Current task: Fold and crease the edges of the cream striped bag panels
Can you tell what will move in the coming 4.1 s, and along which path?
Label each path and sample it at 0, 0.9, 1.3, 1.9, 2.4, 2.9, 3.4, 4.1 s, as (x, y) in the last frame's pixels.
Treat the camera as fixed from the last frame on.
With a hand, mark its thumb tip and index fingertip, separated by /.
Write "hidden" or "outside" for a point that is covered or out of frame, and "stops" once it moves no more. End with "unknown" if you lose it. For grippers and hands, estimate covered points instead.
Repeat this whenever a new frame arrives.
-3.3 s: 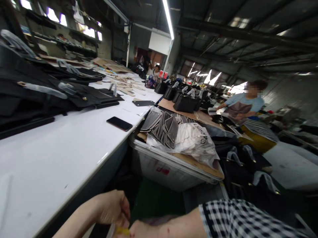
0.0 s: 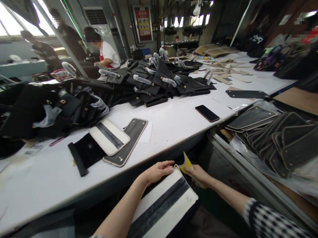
yellow creasing tool: (189, 168) (182, 159) (181, 161) (182, 164) (184, 167) (186, 175) (189, 179) (185, 164)
black bag with cream striped panel: (161, 206) (164, 202) (165, 200) (166, 201) (167, 204) (163, 209) (159, 210) (158, 209)
right hand: (184, 164)/(186, 172) (168, 155)/(178, 155) (167, 158)/(177, 157) (168, 157)/(176, 160) (170, 158)/(177, 161) (173, 162)/(180, 168) (175, 164)/(184, 172) (179, 169)/(177, 165)

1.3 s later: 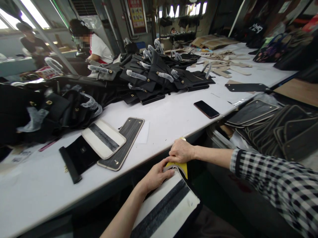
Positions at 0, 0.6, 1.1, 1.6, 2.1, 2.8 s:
yellow creasing tool: (180, 162) (182, 165) (184, 168) (187, 177) (189, 181) (184, 166)
black bag with cream striped panel: (165, 207) (166, 207) (167, 210) (162, 217) (159, 218) (158, 217)
left hand: (175, 172)/(176, 162) (175, 171)/(175, 171) (175, 171)/(175, 174) (177, 171)/(177, 178) (175, 174)/(178, 171) (175, 172)/(178, 167)
right hand: (166, 159)/(176, 158) (167, 158)/(175, 160) (169, 159)/(177, 162) (172, 164)/(180, 169) (174, 166)/(184, 173) (178, 172)/(176, 166)

